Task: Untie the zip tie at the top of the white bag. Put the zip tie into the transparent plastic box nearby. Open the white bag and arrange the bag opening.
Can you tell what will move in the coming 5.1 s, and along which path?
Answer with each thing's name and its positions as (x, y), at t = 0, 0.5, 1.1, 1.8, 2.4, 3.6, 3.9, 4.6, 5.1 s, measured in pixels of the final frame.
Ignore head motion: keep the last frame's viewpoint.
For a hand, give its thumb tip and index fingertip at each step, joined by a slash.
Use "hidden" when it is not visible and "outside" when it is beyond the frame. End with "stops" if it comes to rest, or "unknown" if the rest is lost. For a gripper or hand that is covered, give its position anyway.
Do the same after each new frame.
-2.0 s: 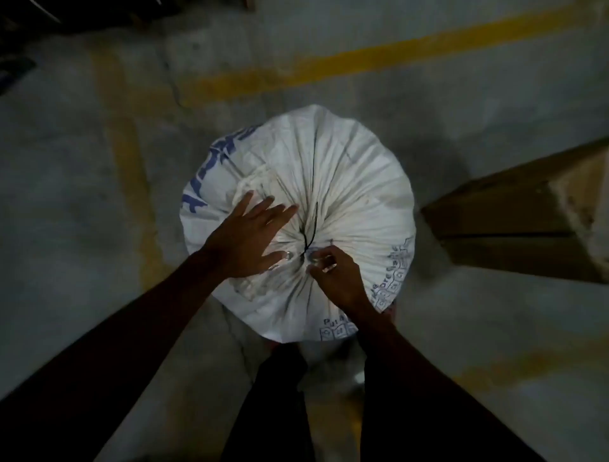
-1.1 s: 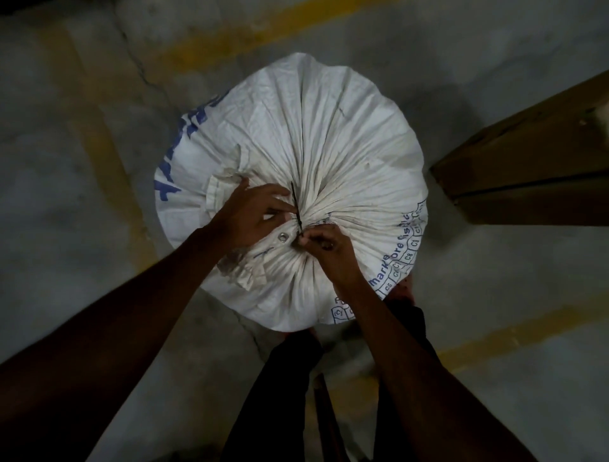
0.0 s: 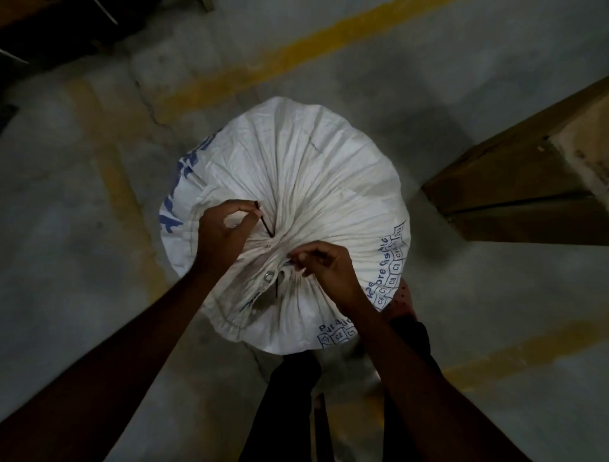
black zip tie: (271, 234) (243, 211) (327, 173) outside outside stops
white woven bag with blue print: (285, 226) (285, 226) (285, 226) (285, 226) (285, 226) (285, 226) (285, 226) (297, 220) (295, 220)
left hand: (254, 212)/(257, 209) (200, 170)/(208, 168) (276, 139)/(280, 140) outside outside (333, 228)/(309, 184) (248, 265)/(202, 236) (190, 310)/(150, 302) (190, 313)/(144, 305)
right hand: (301, 255)/(293, 253) (254, 223)/(251, 223) (358, 161)/(348, 164) outside outside (383, 221)/(376, 164) (288, 255)/(259, 205) (189, 281)/(191, 262) (207, 290)/(215, 278)

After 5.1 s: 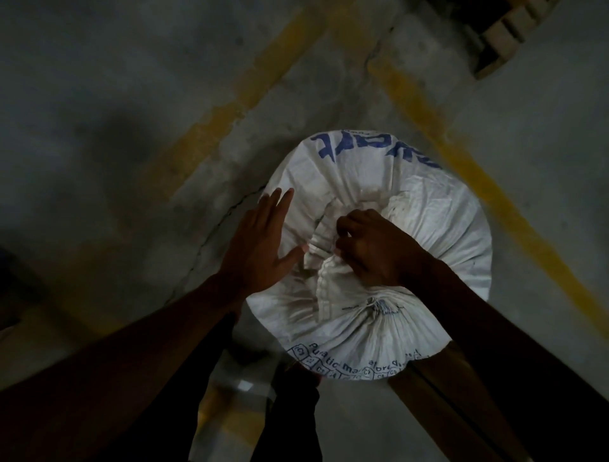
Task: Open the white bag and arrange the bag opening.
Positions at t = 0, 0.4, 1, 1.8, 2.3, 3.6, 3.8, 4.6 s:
white woven bag with blue print: (367, 254) (365, 253) (355, 247) (353, 248) (351, 252) (347, 251) (348, 249) (347, 255)
left hand: (308, 244)/(286, 191) (336, 262)/(323, 206) (377, 295)/(382, 243) (377, 316)/(383, 285) (386, 339)/(377, 312) (377, 394)/(326, 360) (386, 357)/(360, 314) (408, 307)/(403, 280)
right hand: (343, 252)/(350, 250) (382, 282)/(387, 283) (401, 320)/(400, 283) (413, 359)/(420, 355) (417, 374)/(417, 352) (411, 380)/(402, 360) (417, 376)/(421, 343) (458, 336)/(476, 317)

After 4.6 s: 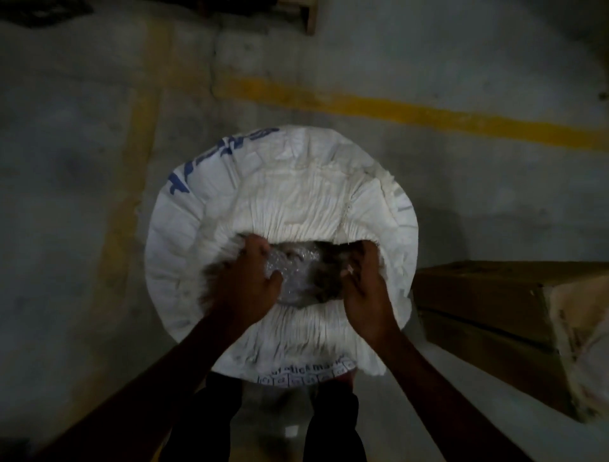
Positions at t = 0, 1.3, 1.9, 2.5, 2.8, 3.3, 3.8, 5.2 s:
white woven bag with blue print: (282, 255) (277, 235) (283, 250) (284, 271) (283, 275) (282, 266) (282, 258) (275, 245)
left hand: (278, 273)/(267, 251) (245, 182)/(244, 129) (262, 327)/(239, 334) (274, 393)/(270, 385) (271, 410)/(226, 419) (267, 387)/(252, 377) (273, 344)/(267, 324) (234, 195)/(213, 196)
right hand: (342, 267)/(359, 238) (337, 192)/(334, 131) (317, 324)/(328, 328) (324, 375)/(331, 357) (337, 402)/(336, 377) (342, 386)/(351, 392) (315, 330)/(312, 296) (293, 191)/(302, 189)

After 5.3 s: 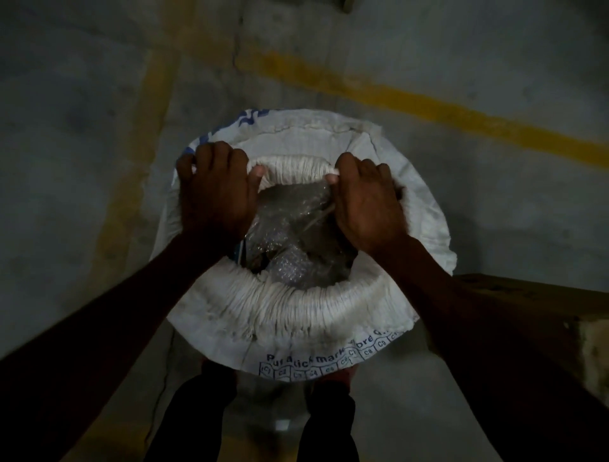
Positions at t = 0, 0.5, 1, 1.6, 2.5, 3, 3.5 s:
white woven bag with blue print: (303, 246) (301, 247) (304, 248) (304, 251) (302, 250) (304, 259) (302, 268)
left hand: (253, 163)/(231, 169) (239, 96)/(255, 123) (266, 156)/(237, 152) (236, 222)/(215, 230) (248, 284)/(221, 302) (207, 298)/(225, 292) (220, 331)/(220, 326)
right hand: (334, 170)/(339, 174) (390, 85)/(343, 132) (373, 150)/(374, 155) (409, 222)/(393, 230) (375, 295)/(365, 299) (409, 306)/(382, 302) (410, 337)/(390, 323)

